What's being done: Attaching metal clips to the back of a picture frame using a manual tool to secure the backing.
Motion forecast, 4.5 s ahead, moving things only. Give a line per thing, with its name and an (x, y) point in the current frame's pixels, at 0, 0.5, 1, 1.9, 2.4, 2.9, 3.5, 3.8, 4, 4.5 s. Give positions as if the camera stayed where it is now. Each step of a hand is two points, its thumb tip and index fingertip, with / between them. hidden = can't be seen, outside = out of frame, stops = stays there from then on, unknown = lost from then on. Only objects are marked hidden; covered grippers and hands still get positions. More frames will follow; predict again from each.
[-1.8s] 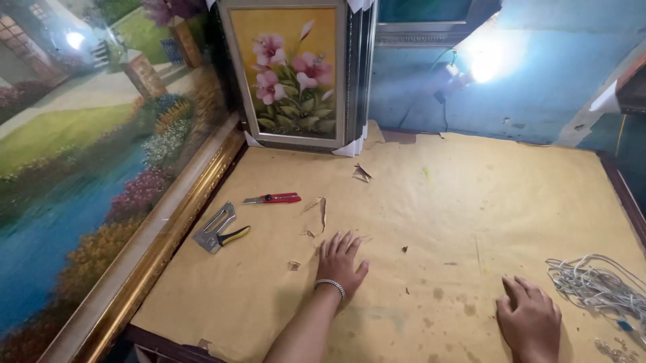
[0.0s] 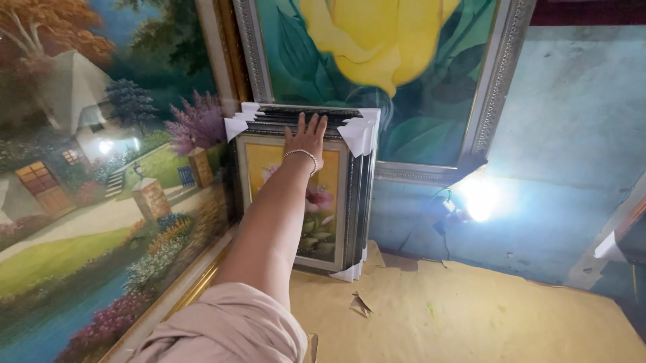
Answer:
framed flower painting with white corner protectors: (305, 202) (285, 206) (365, 254) outside outside outside outside outside stops
left hand: (315, 160)/(323, 120) (263, 148)/(276, 142) (376, 215)/(394, 187) outside outside outside outside outside outside outside

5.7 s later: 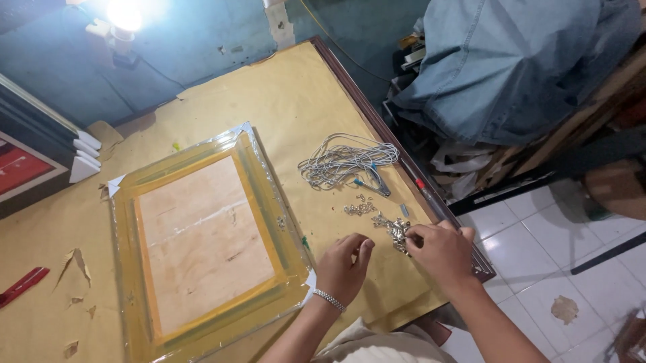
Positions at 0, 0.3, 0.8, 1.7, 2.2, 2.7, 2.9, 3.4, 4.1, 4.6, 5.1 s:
small metal hanger clip: hidden (399, 229) (380, 233) (361, 240) (363, 241) (361, 234) (362, 235) (372, 236) (370, 238) (369, 237) (357, 234)
left hand: (368, 242)/(371, 250) (393, 246)/(395, 238) (378, 243)/(377, 232) (358, 242)/(350, 234) (361, 243)/(358, 240) (359, 239)/(357, 236) (361, 239)/(359, 235) (370, 241)/(370, 240) (368, 240)/(366, 239) (366, 240)/(365, 240) (353, 238)/(354, 242)
right hand: (410, 239)/(407, 240) (409, 227)/(408, 228) (385, 235)/(374, 230) (400, 232)/(403, 227) (399, 230)/(400, 226) (397, 224)/(398, 221) (401, 216)/(403, 215) (379, 235)/(370, 223) (376, 245)/(364, 226) (373, 237)/(376, 243) (383, 206)/(386, 211)

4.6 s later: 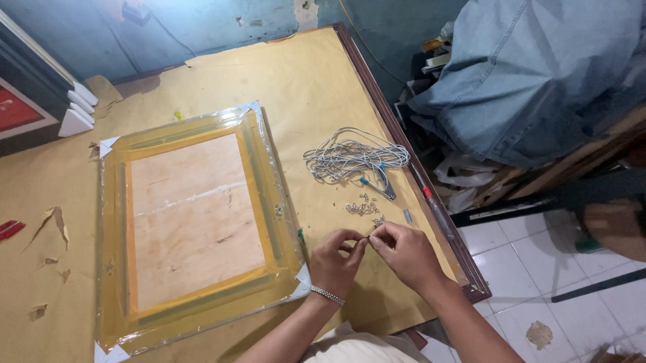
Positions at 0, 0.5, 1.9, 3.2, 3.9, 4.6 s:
small metal hanger clip: (367, 238) (354, 234) (359, 228) (344, 224) (345, 225) (352, 213)
left hand: (364, 241)/(363, 241) (349, 237)/(350, 241) (355, 232)/(351, 229) (341, 231)/(338, 228) (342, 232)/(339, 228) (351, 220)/(345, 219)
right hand: (371, 239)/(373, 245) (385, 208)/(388, 214) (377, 212)/(378, 215) (366, 215)/(370, 221) (367, 196)/(366, 195) (366, 219)/(360, 207)

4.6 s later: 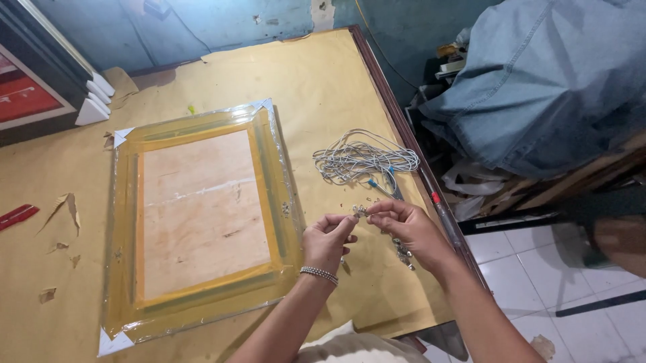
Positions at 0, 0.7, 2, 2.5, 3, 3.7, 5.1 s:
small metal hanger clip: (358, 215) (363, 223) (369, 230) stops
small metal hanger ring: (367, 214) (367, 221) (373, 229) stops
left hand: (356, 222)/(351, 220) (362, 228)/(356, 226) (368, 233)/(362, 233) (366, 234)/(363, 232) (367, 237)/(364, 234) (363, 231)/(358, 229) (364, 233)/(358, 231)
right hand: (372, 221)/(367, 208) (368, 222)/(367, 210) (379, 229)/(373, 220) (378, 231)/(376, 223) (374, 233)/(379, 229) (374, 227)/(375, 217) (374, 232)/(372, 223)

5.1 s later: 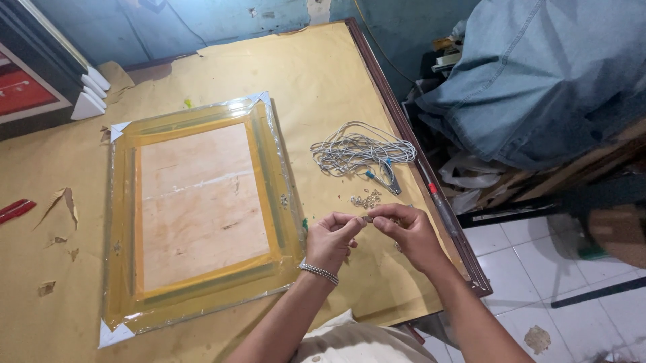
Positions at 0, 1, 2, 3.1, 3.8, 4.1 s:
small metal hanger clip: (366, 219) (370, 228) (367, 229) (356, 225) stops
small metal hanger ring: (370, 219) (375, 228) (371, 228) (359, 224) stops
left hand: (363, 223)/(357, 221) (368, 231)/(363, 229) (363, 230)/(360, 233) (355, 229)/(350, 232) stops
right hand: (372, 222)/(370, 213) (369, 234)/(369, 221) (370, 240)/(367, 223) (372, 197)/(375, 200) (374, 200)/(374, 198) (370, 202)/(374, 205)

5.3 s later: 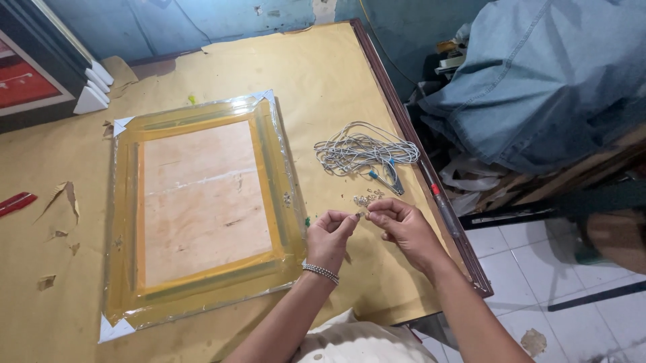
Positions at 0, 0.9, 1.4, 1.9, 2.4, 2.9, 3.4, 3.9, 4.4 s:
small metal hanger clip: (360, 215) (365, 216) (366, 215) (367, 214) (367, 216) (365, 218) (368, 223) (367, 228) (361, 226)
small metal hanger ring: (366, 213) (368, 216) (371, 214) (372, 217) (371, 218) (367, 219) (371, 223) (371, 228) (364, 226)
left hand: (356, 220)/(353, 218) (360, 219)/(361, 217) (362, 218)/(363, 216) (361, 215)/(362, 214) (362, 217)/(362, 215) (359, 218)/(361, 218) (366, 226)/(368, 231) (365, 231)/(368, 233) (356, 224)/(359, 227)
right hand: (369, 216)/(368, 207) (369, 215)/(371, 208) (374, 214)/(374, 207) (375, 214)/(374, 208) (375, 218)/(378, 212) (371, 222)/(372, 215) (371, 231)/(373, 219) (367, 238)/(367, 222) (364, 233)/(367, 216)

